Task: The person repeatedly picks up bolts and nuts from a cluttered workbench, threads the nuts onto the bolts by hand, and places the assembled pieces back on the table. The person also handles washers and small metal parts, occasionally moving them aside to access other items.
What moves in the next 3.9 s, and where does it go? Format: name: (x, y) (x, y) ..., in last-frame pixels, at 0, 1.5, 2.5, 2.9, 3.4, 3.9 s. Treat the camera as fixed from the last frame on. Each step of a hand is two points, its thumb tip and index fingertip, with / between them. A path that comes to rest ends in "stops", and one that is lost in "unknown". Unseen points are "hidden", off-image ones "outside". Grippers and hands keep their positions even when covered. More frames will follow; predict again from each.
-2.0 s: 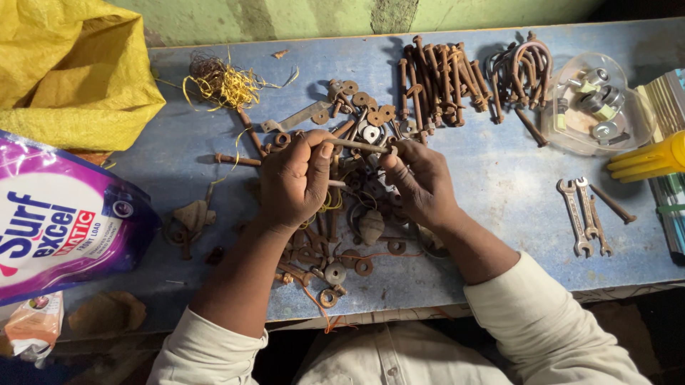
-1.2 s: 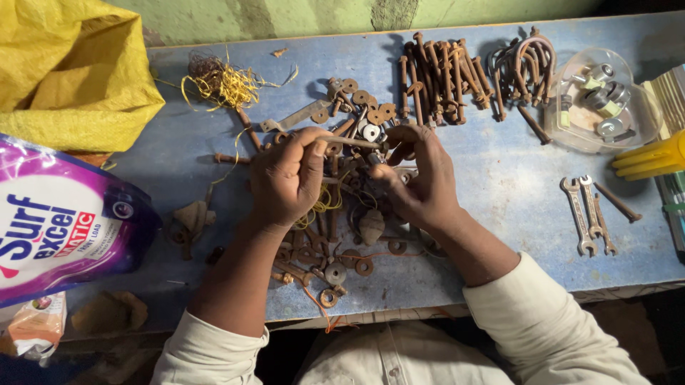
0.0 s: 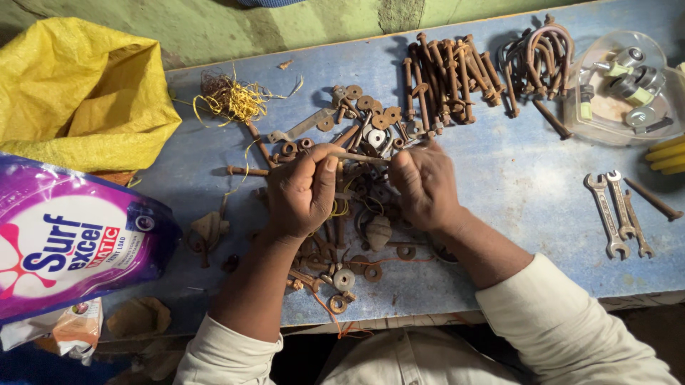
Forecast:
rusty U-bolt: (355, 157) (339, 161) (562, 83) hidden hidden hidden
left hand: (329, 156)/(337, 148) (309, 149)/(326, 136) (340, 165)/(326, 132) (326, 154)/(322, 144) (295, 148)/(288, 143) (353, 198)/(340, 176)
right hand: (398, 157)/(403, 181) (379, 204)/(359, 186) (528, 121)/(546, 106) (458, 192)/(455, 177) (370, 187)/(364, 161) (412, 146)/(406, 142)

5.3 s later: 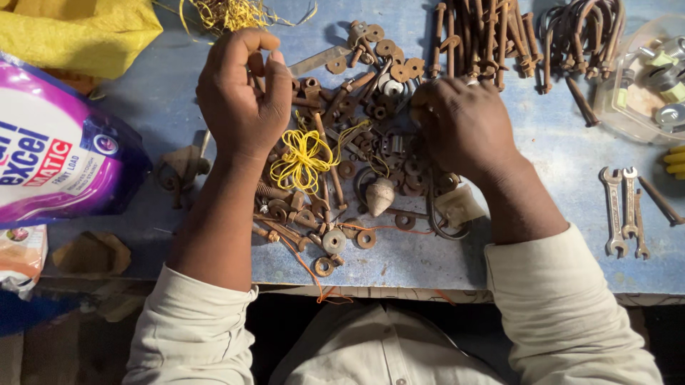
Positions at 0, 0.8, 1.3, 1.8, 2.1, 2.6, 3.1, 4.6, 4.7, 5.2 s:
rusty bolt with nut: (268, 233) (268, 233) (268, 233) (268, 233) (257, 232) (302, 188) (302, 187) (295, 195) (297, 195) (445, 160)
left hand: (273, 56)/(271, 47) (207, 104)/(192, 88) (266, 218)/(251, 197) (232, 246)/(238, 223) (237, 228)/(234, 222) (279, 195)/(286, 180) (284, 193)/(285, 182) (320, 197)/(286, 195) (315, 194)/(290, 190) (407, 188)/(428, 162)
right hand: (417, 111)/(419, 105) (448, 83)/(449, 66) (401, 123)/(408, 110) (406, 127)/(404, 115) (404, 131)/(402, 119) (407, 142)/(399, 122) (406, 142)/(396, 121) (408, 137)/(399, 118) (412, 125)/(402, 113) (506, 153)/(504, 135)

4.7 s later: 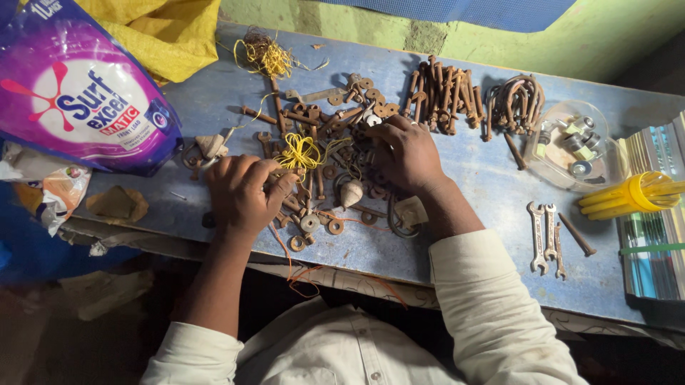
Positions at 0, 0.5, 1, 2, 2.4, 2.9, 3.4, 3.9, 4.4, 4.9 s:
rusty bolt with nut: (280, 178) (395, 161) (451, 185) (435, 190) (343, 136) (314, 125) (323, 153) (330, 177) stops
large rusty U-bolt: (348, 113) (348, 113) (348, 113) (348, 113) (348, 113) (348, 113) (348, 113) (348, 113) (352, 111) (329, 101)
left hand: (294, 176)/(276, 169) (363, 173)/(379, 153) (426, 185)/(449, 172) (414, 191)/(424, 179) (357, 153)/(361, 145) (321, 148)/(324, 134) (283, 160)/(280, 150) (342, 119)/(344, 115) (342, 127)/(328, 118) (319, 104)/(314, 98)
right hand: (378, 144)/(371, 135) (438, 161)/(436, 148) (486, 199)/(486, 187) (460, 206)/(462, 192) (407, 176)/(412, 154) (373, 143)/(371, 134) (384, 159)/(383, 148) (386, 165)/(383, 156) (391, 158)/(388, 148) (394, 146)/(394, 137)

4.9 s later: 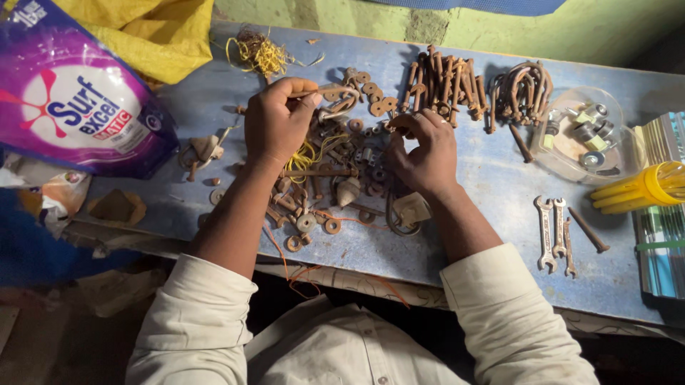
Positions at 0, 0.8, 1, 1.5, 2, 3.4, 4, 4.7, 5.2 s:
large rusty U-bolt: (326, 92) (379, 117) (384, 120) (388, 124) (370, 106) (358, 112) (360, 112) (346, 114) (357, 100)
left hand: (316, 96)/(310, 89) (370, 122)/(390, 103) (371, 128)/(386, 106) (385, 138)/(380, 103) (352, 105)/(355, 102) (341, 111)/(344, 105) (340, 111)/(343, 104) (332, 97)/(333, 98) (337, 108)/(342, 95)
right hand: (396, 136)/(396, 127) (405, 125)/(404, 115) (397, 128)/(397, 119) (402, 130)/(404, 125) (407, 124)/(407, 108) (397, 137)/(413, 103) (412, 114)/(402, 142) (368, 168)/(367, 153) (403, 123)/(399, 113)

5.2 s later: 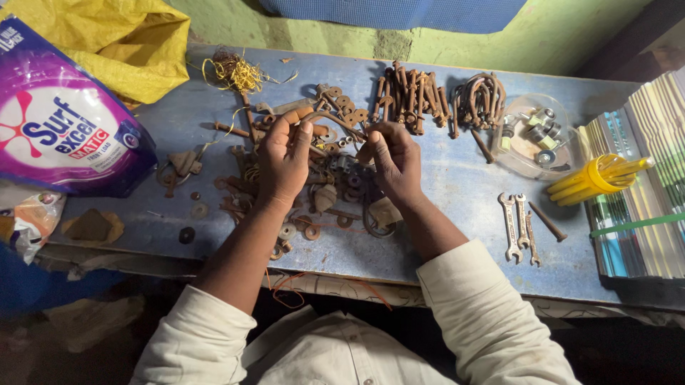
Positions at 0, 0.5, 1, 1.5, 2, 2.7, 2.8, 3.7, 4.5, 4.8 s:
large rusty U-bolt: (326, 115) (324, 126) (517, 72) (493, 78) stops
short rusty bolt: (171, 186) (171, 186) (171, 186) (171, 186) (171, 186) hidden hidden hidden hidden (288, 161)
left hand: (308, 123)/(311, 112) (309, 114)/(303, 96) (340, 229)/(320, 175) (334, 229)/(311, 173) (255, 199)/(236, 152) (174, 188)/(152, 173) (176, 184)/(164, 176) (149, 167)/(142, 169) (202, 165)/(194, 158) (298, 163)/(296, 152)
right hand: (369, 134)/(365, 125) (344, 185)/(335, 167) (477, 116)/(485, 115) (466, 130)/(482, 115) (352, 201)/(352, 171) (363, 138)/(366, 122) (364, 136)/(367, 122) (360, 141)/(362, 130) (384, 118)/(391, 109) (371, 132)/(375, 121)

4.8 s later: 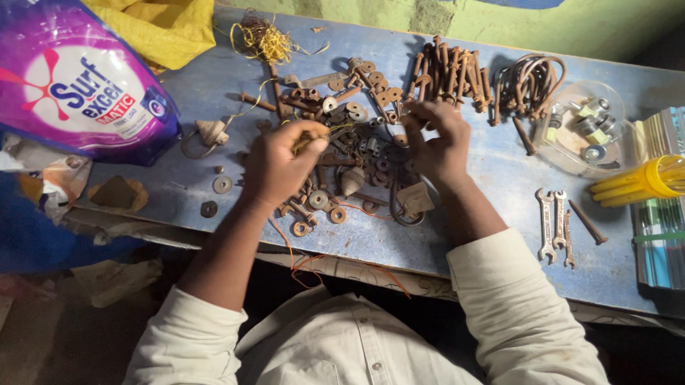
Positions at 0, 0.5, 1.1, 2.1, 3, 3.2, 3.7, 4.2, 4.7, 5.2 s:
short rusty bolt: (311, 140) (349, 130) hidden hidden hidden hidden hidden hidden hidden hidden
long rusty bolt: (277, 93) (277, 93) (277, 93) (277, 93) (277, 93) (277, 93) (277, 93) (284, 87) (293, 79) (374, 103)
left hand: (322, 143)/(321, 131) (367, 137)/(365, 114) (348, 154)/(343, 149) (271, 80)/(273, 76) (241, 101)/(243, 89) (261, 99)/(283, 92) (275, 110)/(285, 110) (295, 87)/(296, 81) (295, 68)/(297, 62) (393, 120)/(383, 108)
right hand: (404, 115)/(410, 104) (378, 144)/(374, 126) (383, 142)/(382, 128) (404, 114)/(407, 106) (399, 115)/(402, 109) (399, 117)/(403, 109) (400, 116)/(401, 108) (399, 116)/(403, 109) (400, 119)/(403, 109) (388, 128)/(396, 108)

